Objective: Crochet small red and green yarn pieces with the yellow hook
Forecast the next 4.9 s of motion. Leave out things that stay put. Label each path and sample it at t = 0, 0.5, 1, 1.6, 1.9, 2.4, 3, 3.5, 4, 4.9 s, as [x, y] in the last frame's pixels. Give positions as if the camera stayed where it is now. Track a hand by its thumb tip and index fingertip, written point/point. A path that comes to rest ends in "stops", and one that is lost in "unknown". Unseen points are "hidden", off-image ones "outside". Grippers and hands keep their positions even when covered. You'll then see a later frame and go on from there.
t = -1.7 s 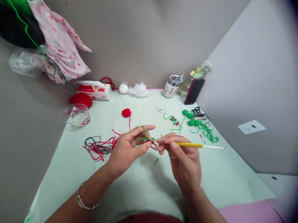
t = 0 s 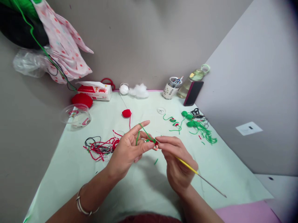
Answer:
yellow-handled crochet hook: [185, 164] [182, 141] [181, 140] [184, 147] [186, 150] [186, 150] [188, 149] [194, 149] [191, 149] [195, 151]
left hand: [160, 143]/[151, 121] [139, 122]/[144, 120] [133, 121]/[145, 125] [140, 133]/[151, 145] [158, 142]/[157, 129] [158, 141]/[157, 130] [156, 138]/[155, 128] [155, 137]/[153, 132] stops
right hand: [163, 148]/[158, 146] [172, 139]/[168, 141] [169, 139]/[164, 140] [165, 143]/[161, 142] [165, 144]/[159, 142] [166, 140]/[160, 139] [169, 141]/[164, 139] [175, 141]/[167, 140] [174, 142]/[165, 142] [175, 143]/[165, 143]

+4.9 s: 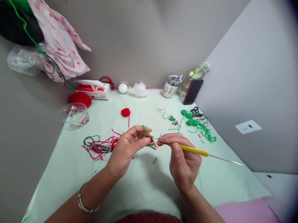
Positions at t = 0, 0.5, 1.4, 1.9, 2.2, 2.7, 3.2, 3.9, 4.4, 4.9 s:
yellow-handled crochet hook: [193, 150] [193, 150] [191, 149] [190, 152] [186, 164] [185, 164] [193, 155] [191, 157] stops
right hand: [173, 142]/[164, 142] [173, 142]/[165, 142] [172, 142]/[164, 142] [170, 144]/[161, 144] [165, 148]/[156, 146] [165, 146]/[157, 143] [171, 144]/[162, 143] [169, 146]/[161, 145] stops

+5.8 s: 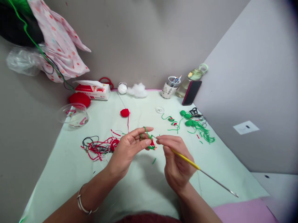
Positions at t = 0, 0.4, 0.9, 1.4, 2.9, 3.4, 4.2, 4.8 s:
yellow-handled crochet hook: [186, 160] [186, 155] [181, 164] [183, 173] [182, 162] [185, 167] [189, 146] [181, 168]
small red and green crochet piece: [151, 144] [151, 143] [154, 144] [149, 140] [150, 144] [142, 137] [148, 141] [152, 143]
left hand: [154, 138]/[153, 128] [154, 139]/[153, 128] [158, 144]/[153, 126] [150, 139]/[143, 122] [156, 144]/[151, 123] [144, 139]/[143, 118] [151, 142]/[151, 131] [158, 143]/[154, 127]
right hand: [165, 145]/[157, 143] [166, 144]/[158, 143] [160, 144]/[155, 142] [162, 155]/[154, 149] [159, 149]/[152, 147] [160, 149]/[154, 146] [169, 142]/[164, 140] [159, 147]/[153, 144]

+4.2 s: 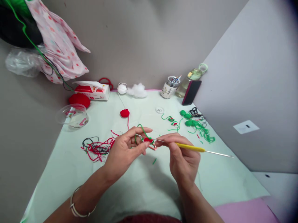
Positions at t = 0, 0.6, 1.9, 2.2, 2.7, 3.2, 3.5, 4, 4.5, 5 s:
yellow-handled crochet hook: [189, 147] [181, 169] [185, 186] [182, 187] [180, 181] [187, 167] [184, 173] [184, 158] [185, 144] [187, 143]
small red and green crochet piece: [148, 141] [152, 144] [149, 139] [150, 141] [151, 146] [147, 139] [142, 140] [142, 141] [143, 141] [151, 143]
left hand: [151, 142]/[151, 131] [158, 144]/[154, 127] [147, 139]/[141, 124] [151, 141]/[144, 124] [158, 146]/[154, 125] [152, 140]/[143, 117] [147, 140]/[141, 118] [142, 142]/[146, 123] [146, 142]/[152, 128] [153, 141]/[153, 128]
right hand: [169, 142]/[164, 141] [159, 148]/[153, 145] [161, 161]/[152, 157] [158, 158]/[150, 156] [159, 156]/[151, 153] [161, 151]/[156, 147] [159, 154]/[152, 151] [161, 149]/[155, 146] [170, 141]/[164, 141] [168, 139]/[162, 138]

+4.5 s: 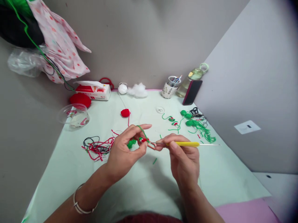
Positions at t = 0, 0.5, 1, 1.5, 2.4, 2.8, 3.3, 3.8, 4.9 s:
yellow-handled crochet hook: [185, 144] [187, 143] [186, 145] [186, 147] [196, 160] [192, 159] [190, 158] [186, 165] [181, 146]
small red and green crochet piece: [143, 141] [151, 143] [149, 146] [152, 146] [151, 143] [152, 143] [152, 144] [155, 145] [159, 146]
left hand: [147, 142]/[152, 128] [154, 141]/[153, 128] [151, 137]/[152, 127] [156, 140]/[153, 128] [154, 141]/[147, 122] [154, 141]/[144, 119] [155, 142]/[146, 121] [158, 143]/[147, 121] [159, 152]/[158, 145]
right hand: [171, 141]/[164, 141] [168, 138]/[163, 138] [168, 142]/[163, 141] [166, 142]/[161, 142] [171, 147]/[165, 144] [168, 148]/[161, 146] [166, 148]/[158, 147] [161, 147]/[156, 145] [162, 142]/[162, 141]

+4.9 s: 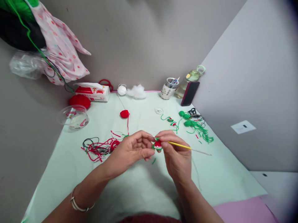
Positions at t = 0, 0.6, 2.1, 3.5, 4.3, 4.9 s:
yellow-handled crochet hook: [179, 145] [179, 150] [190, 150] [187, 147] [185, 142] [177, 146]
small red and green crochet piece: [157, 146] [153, 146] [149, 141] [151, 143] stops
left hand: [158, 152]/[156, 144] [160, 150]/[153, 145] [153, 142]/[148, 142] [154, 143]/[152, 143] [154, 143]/[152, 143] [159, 145]/[154, 143]
right hand: [161, 141]/[161, 140] [158, 144]/[156, 142] [172, 143]/[164, 142] [169, 140]/[162, 141] [171, 140]/[164, 143] [158, 141]/[157, 140]

